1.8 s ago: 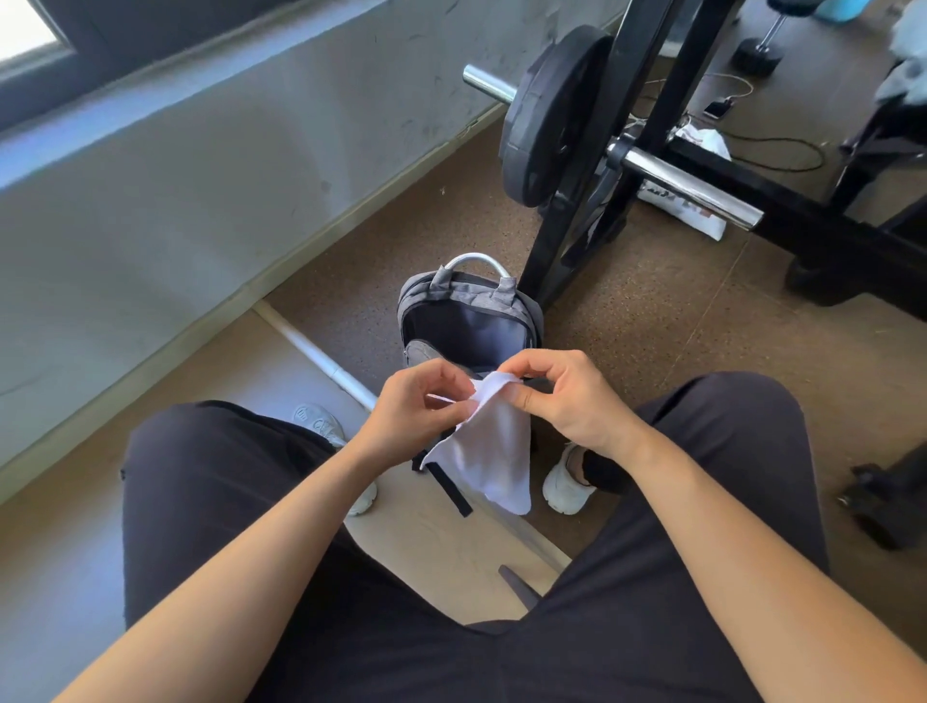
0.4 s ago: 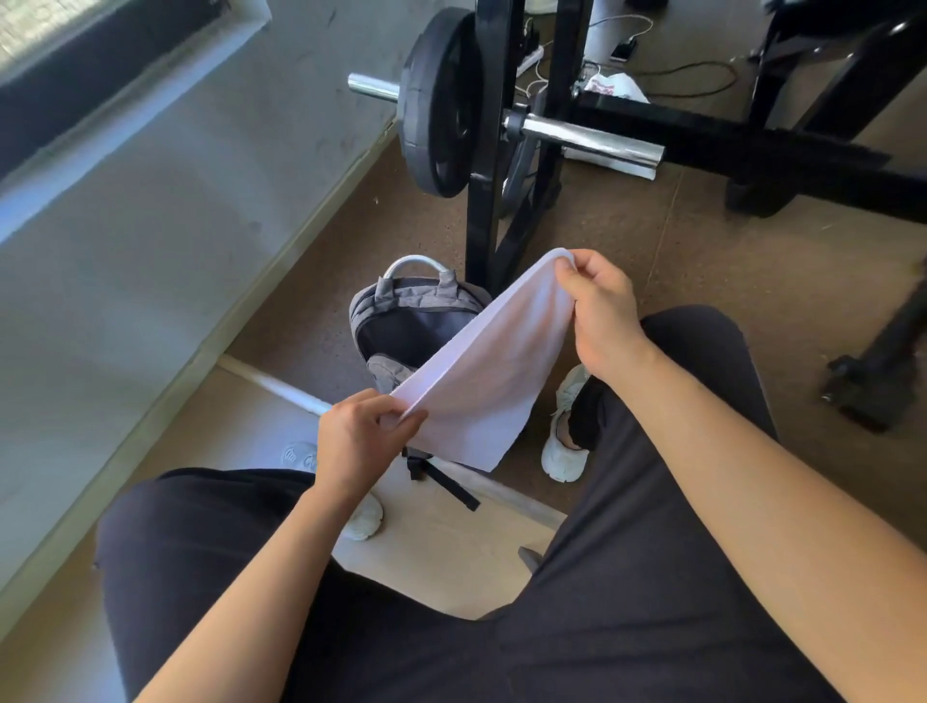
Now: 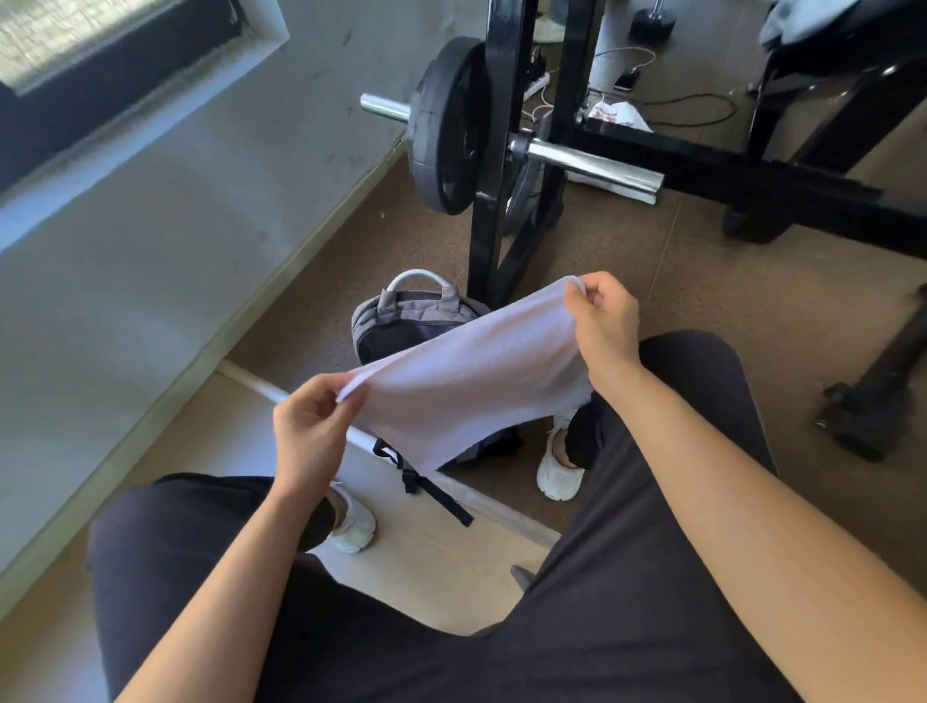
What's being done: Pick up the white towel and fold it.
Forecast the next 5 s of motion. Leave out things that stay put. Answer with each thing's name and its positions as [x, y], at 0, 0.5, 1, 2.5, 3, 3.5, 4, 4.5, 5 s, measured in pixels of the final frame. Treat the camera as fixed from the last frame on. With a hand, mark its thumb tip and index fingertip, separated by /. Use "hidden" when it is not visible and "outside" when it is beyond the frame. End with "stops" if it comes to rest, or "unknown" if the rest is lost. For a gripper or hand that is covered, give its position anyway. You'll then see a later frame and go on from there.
white towel: [466, 370] [432, 381] [438, 432] [414, 407] [393, 395] [445, 396] [427, 391] [430, 381] [428, 368]
left hand: [364, 390]/[367, 389] [319, 368]/[315, 388] [421, 395]/[413, 410] [396, 368]/[412, 353] [312, 317]/[355, 324] [393, 368]/[411, 385] [366, 355]/[387, 368] [403, 386]/[396, 354] [403, 402]/[395, 367]
right hand: [574, 286]/[569, 298] [530, 308]/[535, 320] [429, 389]/[435, 389] [467, 343]/[455, 347] [443, 393]/[438, 397] [465, 339]/[444, 348] [457, 342]/[455, 332] [453, 366]/[448, 338] [455, 372]/[472, 322]

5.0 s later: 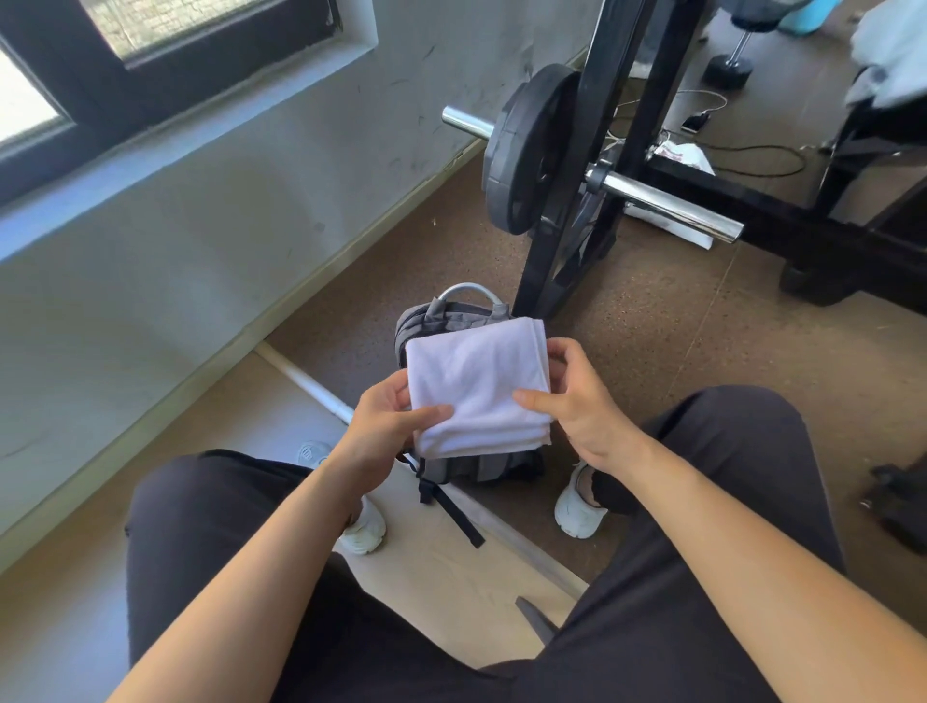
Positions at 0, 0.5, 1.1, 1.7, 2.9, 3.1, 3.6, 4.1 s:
white towel: [479, 386] [476, 388] [483, 409] [484, 414] [477, 346] [499, 373] [499, 402] [494, 396]
gray backpack with metal handle: [463, 325] [463, 325] [463, 325] [463, 325] [475, 328] [480, 317] stops
left hand: [450, 416]/[446, 379] [439, 405]/[440, 348] [436, 418]/[445, 408] [414, 418]/[435, 412] [479, 349]/[486, 349] [487, 388]/[507, 377] [472, 409]/[509, 400] [504, 422]/[498, 375]
right hand: [509, 394]/[530, 346] [524, 386]/[509, 357] [531, 365]/[524, 390] [508, 419]/[502, 388] [512, 394]/[512, 357] [517, 401]/[523, 334] [523, 404]/[528, 329] [524, 406]/[524, 336]

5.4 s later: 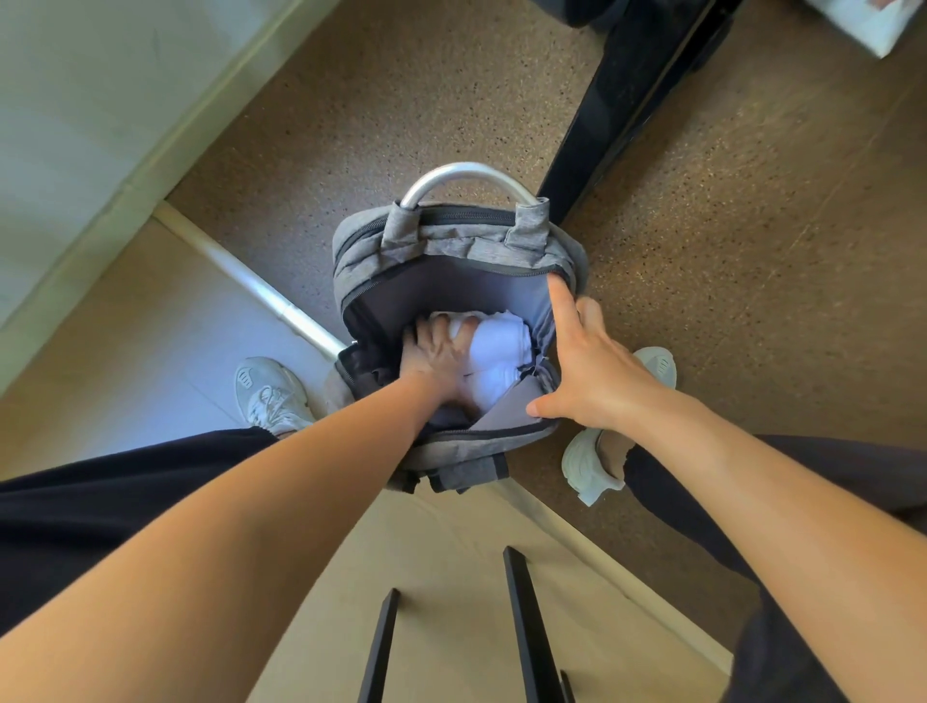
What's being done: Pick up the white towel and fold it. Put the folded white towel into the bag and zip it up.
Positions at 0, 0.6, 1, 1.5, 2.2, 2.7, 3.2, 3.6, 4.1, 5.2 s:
white towel: [485, 342] [467, 336] [464, 334] [464, 334] [464, 334] hidden hidden hidden hidden hidden
gray backpack with metal handle: [458, 336] [462, 338] [461, 333] [457, 329] [453, 318] [456, 332] [448, 352] [447, 347] [449, 341] [446, 332]
left hand: [483, 402]/[470, 316] [518, 375]/[526, 333] [398, 315]/[412, 312] [345, 346]/[361, 333] [360, 322]/[363, 339] [343, 292]/[334, 332] [336, 333]/[309, 363] [338, 373]/[333, 337] [344, 337]/[321, 337] [509, 373]/[524, 291]
right hand: [531, 411]/[546, 273] [538, 409]/[545, 272] [514, 365]/[533, 284] [416, 455]/[410, 374] [410, 381]/[447, 392] [422, 332]/[433, 331] [329, 349]/[322, 334] [354, 331]/[345, 325] [406, 300]/[399, 299] [582, 299]/[576, 306]

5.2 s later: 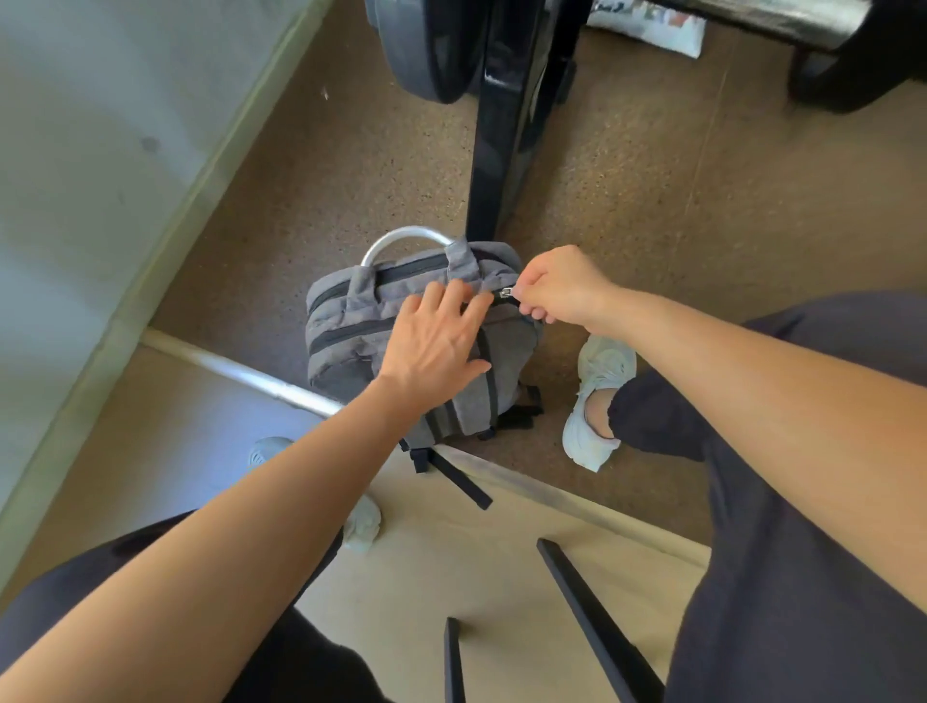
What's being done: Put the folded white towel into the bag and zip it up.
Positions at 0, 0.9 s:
left hand: [483, 363]/[474, 295] [479, 328]/[469, 317]
right hand: [519, 287]/[516, 294] [548, 347]/[550, 355]

